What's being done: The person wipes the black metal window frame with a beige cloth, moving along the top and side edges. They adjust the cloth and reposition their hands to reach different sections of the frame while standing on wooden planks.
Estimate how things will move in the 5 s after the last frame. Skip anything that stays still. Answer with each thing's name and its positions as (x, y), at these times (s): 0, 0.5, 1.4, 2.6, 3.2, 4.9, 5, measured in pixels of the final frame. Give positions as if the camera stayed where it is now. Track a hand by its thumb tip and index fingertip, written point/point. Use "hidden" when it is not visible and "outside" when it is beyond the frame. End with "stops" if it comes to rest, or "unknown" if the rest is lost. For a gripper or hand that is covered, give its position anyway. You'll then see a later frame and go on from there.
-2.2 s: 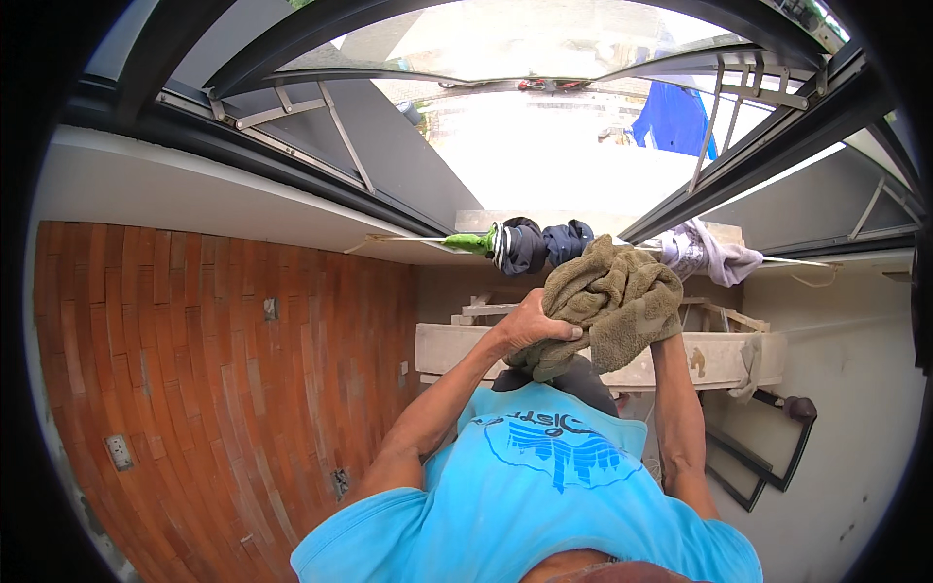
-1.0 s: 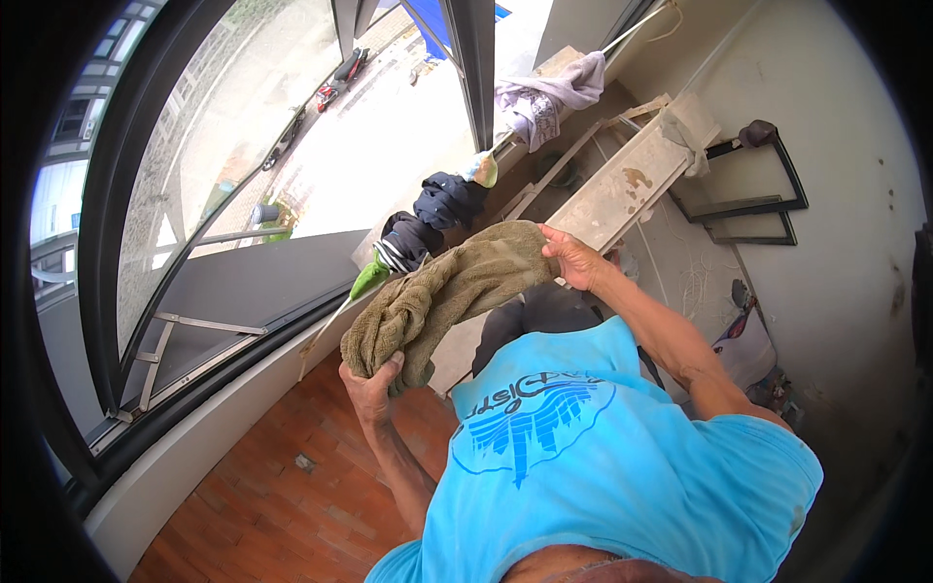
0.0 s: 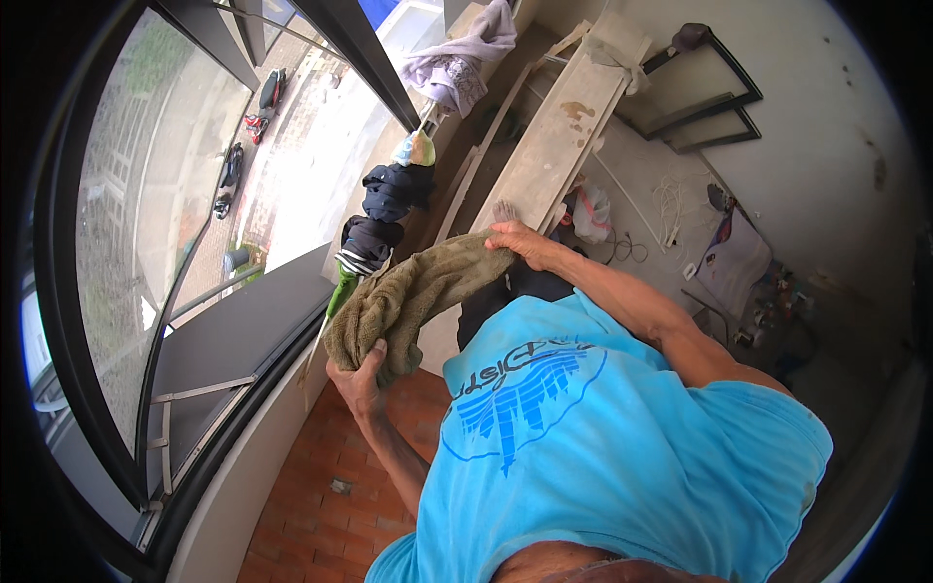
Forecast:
olive-beige terry cloth: (408, 294) (443, 237) (453, 60) outside (446, 17) hidden hidden
left hand: (381, 343)/(360, 316) (418, 261)/(397, 240) (461, 123)/(424, 118) (471, 63)/(419, 64) (486, 33)/(435, 31) outside outside
right hand: (487, 246)/(479, 244) (515, 215)/(499, 210) (466, 0)/outside outside outside unknown

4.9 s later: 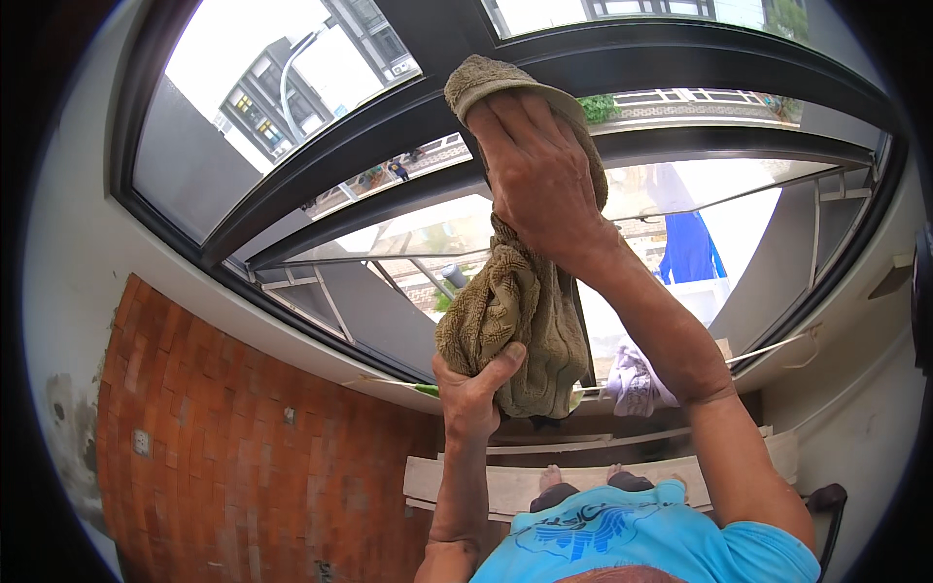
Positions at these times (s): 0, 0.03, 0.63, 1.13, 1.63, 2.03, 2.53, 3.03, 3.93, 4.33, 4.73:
olive-beige terry cloth: (520, 291) (520, 291) (621, 243) (619, 243) (628, 245) (633, 244) (559, 257) (486, 255) (464, 252) (454, 267) (536, 321)
left hand: (516, 348)/(496, 300) (516, 348)/(496, 301) (603, 315)/(598, 274) (612, 323)/(604, 281) (614, 328)/(609, 285) (616, 338)/(612, 294) (570, 344)/(564, 308) (532, 355)/(526, 317) (503, 342)/(493, 308) (481, 352)/(470, 317) (512, 391)/(505, 351)
right hand: (495, 148)/(475, 109) (497, 141)/(476, 105) (689, 56)/(661, 21) (589, 55)/(554, 49) (658, 26)/(614, 24) (646, 33)/(604, 31) (543, 83)/(509, 69) (483, 88)/(450, 70) (422, 111)/(375, 103) (432, 110)/(419, 92) (606, 223)/(572, 190)

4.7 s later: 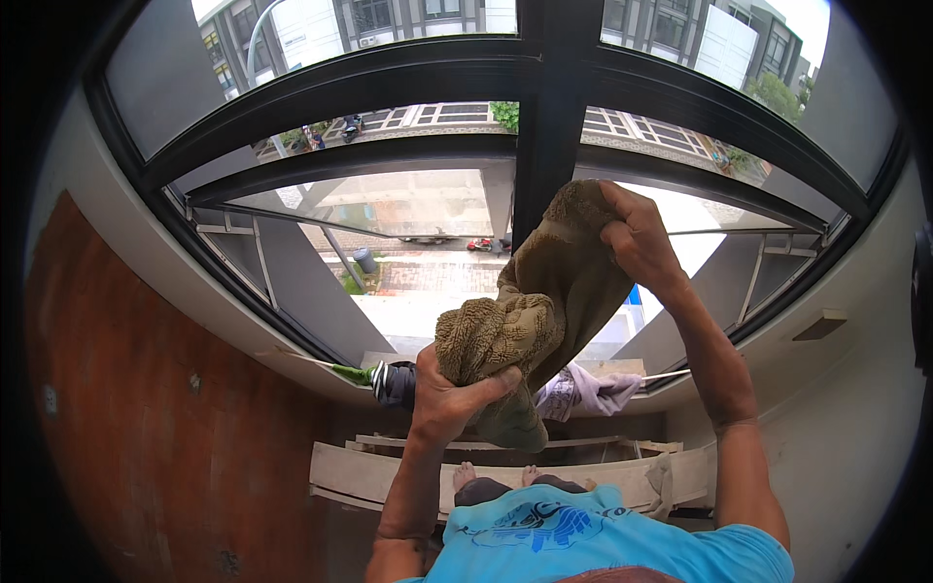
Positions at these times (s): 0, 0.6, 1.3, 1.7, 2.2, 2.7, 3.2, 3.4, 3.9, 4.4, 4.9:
olive-beige terry cloth: (536, 306) (577, 312) (596, 304) (576, 298) (605, 296) (605, 294) (682, 287) (696, 290) (708, 298) (652, 303) (605, 307)
left hand: (514, 375)/(504, 333) (564, 373)/(555, 330) (598, 352)/(587, 318) (587, 357)/(579, 327) (592, 353)/(583, 322) (603, 349)/(596, 314) (663, 330)/(660, 308) (691, 322)/(687, 306) (697, 343)/(693, 326) (634, 376)/(632, 347) (602, 371)/(599, 346)
right hand: (609, 227)/(583, 190) (619, 211)/(612, 170) (602, 171)/(592, 160) (582, 173)/(558, 155) (622, 174)/(613, 165) (603, 173)/(597, 164) (740, 207)/(730, 187) (768, 217)/(762, 195) (757, 208)/(756, 195) (664, 185)/(661, 177) (581, 175)/(575, 170)

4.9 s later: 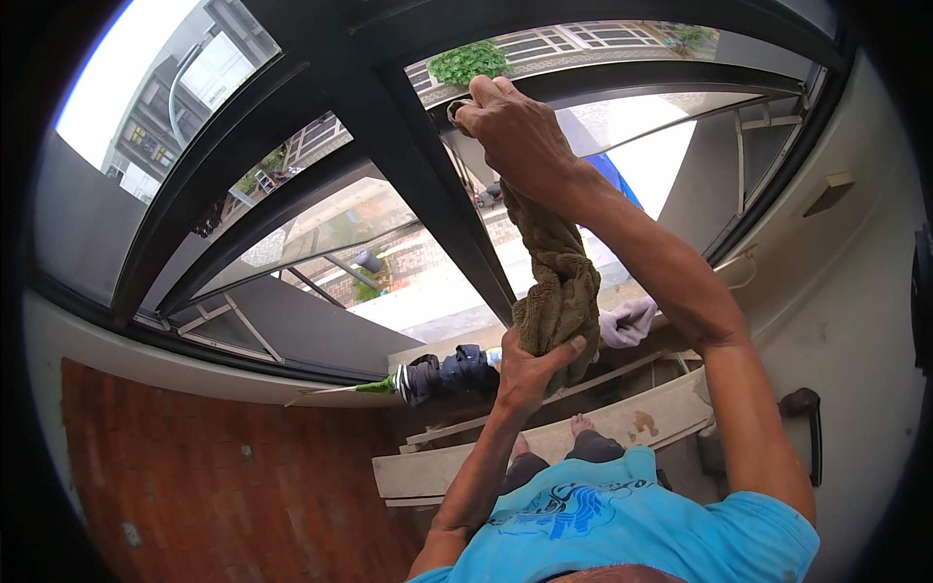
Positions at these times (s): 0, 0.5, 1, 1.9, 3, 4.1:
olive-beige terry cloth: (560, 270) (537, 283) (565, 268) (661, 222) (634, 239) (692, 269)
left hand: (579, 342)/(571, 311) (564, 353)/(557, 328) (567, 362)/(557, 331) (644, 300)/(639, 272) (639, 304)/(633, 265) (681, 306)/(675, 266)
right hand: (482, 128)/(473, 125) (465, 126)/(453, 124) (552, 96)/(522, 90) (703, 93)/(685, 70) (593, 141)/(574, 111) (760, 202)/(753, 179)

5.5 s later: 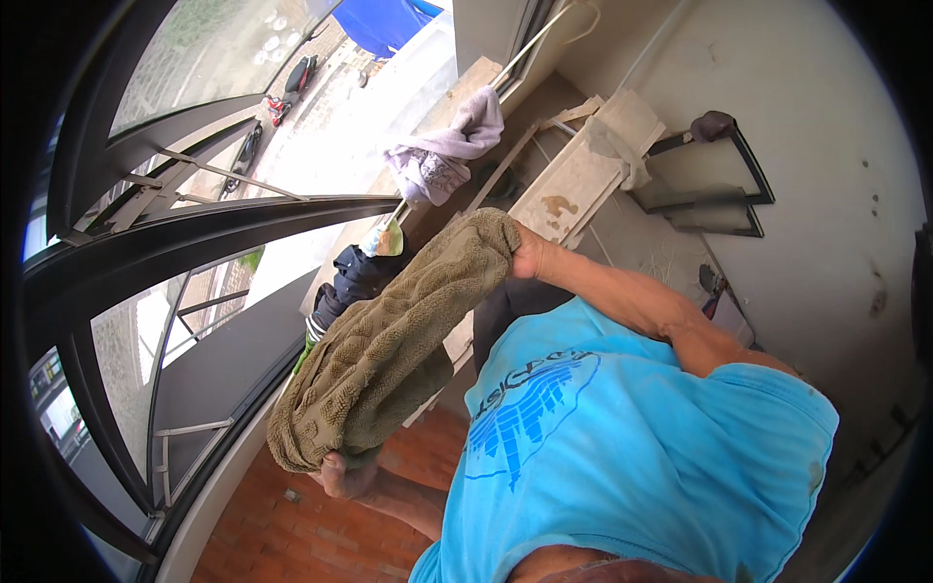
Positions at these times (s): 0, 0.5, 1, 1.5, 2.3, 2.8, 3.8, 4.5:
olive-beige terry cloth: (394, 343) (455, 183) outside outside outside outside outside outside
left hand: (326, 458)/(299, 406) (390, 351)/(342, 294) (504, 15)/outside outside outside outside outside outside
right hand: (485, 218)/(465, 227) (541, 99)/(534, 54) unknown

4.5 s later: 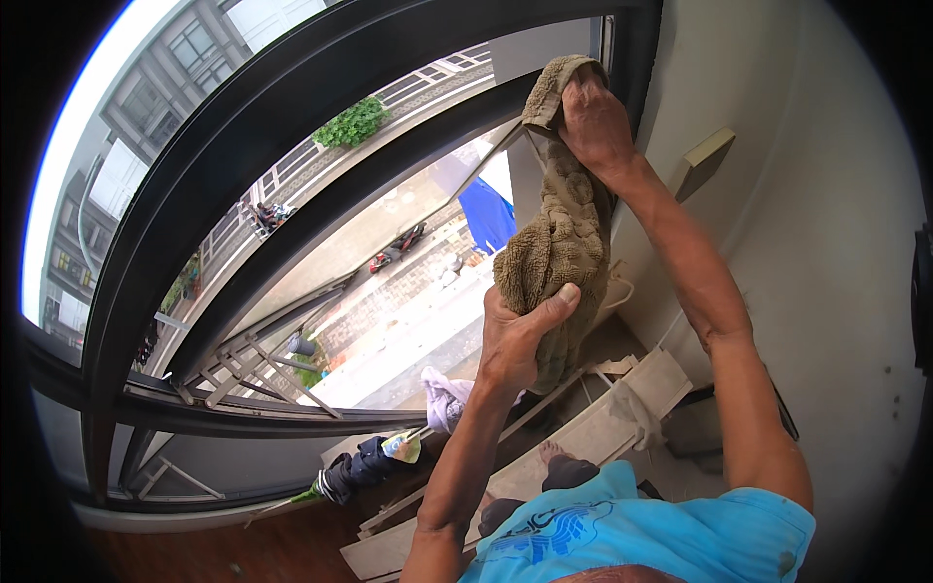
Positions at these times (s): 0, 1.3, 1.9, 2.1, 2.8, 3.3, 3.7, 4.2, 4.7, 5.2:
olive-beige terry cloth: (566, 226) (578, 231) (560, 240) (567, 231) (579, 240) (564, 245) (555, 246) (543, 256) (551, 273) (545, 291)
left hand: (577, 286)/(571, 255) (591, 305)/(585, 268) (560, 325)/(555, 283) (572, 310)/(565, 268) (575, 327)/(571, 289) (554, 343)/(553, 310) (544, 335)/(543, 302) (546, 349)/(541, 314) (533, 361)/(525, 322) (513, 395)/(503, 339)
right hand: (568, 101)/(566, 78) (585, 90)/(589, 96) (598, 110)/(601, 109) (593, 91)/(594, 92) (589, 91)/(587, 91) (594, 95)/(598, 97) (586, 89)/(583, 89) (557, 111)/(555, 109) (603, 120)/(598, 121) (612, 118)/(603, 106)

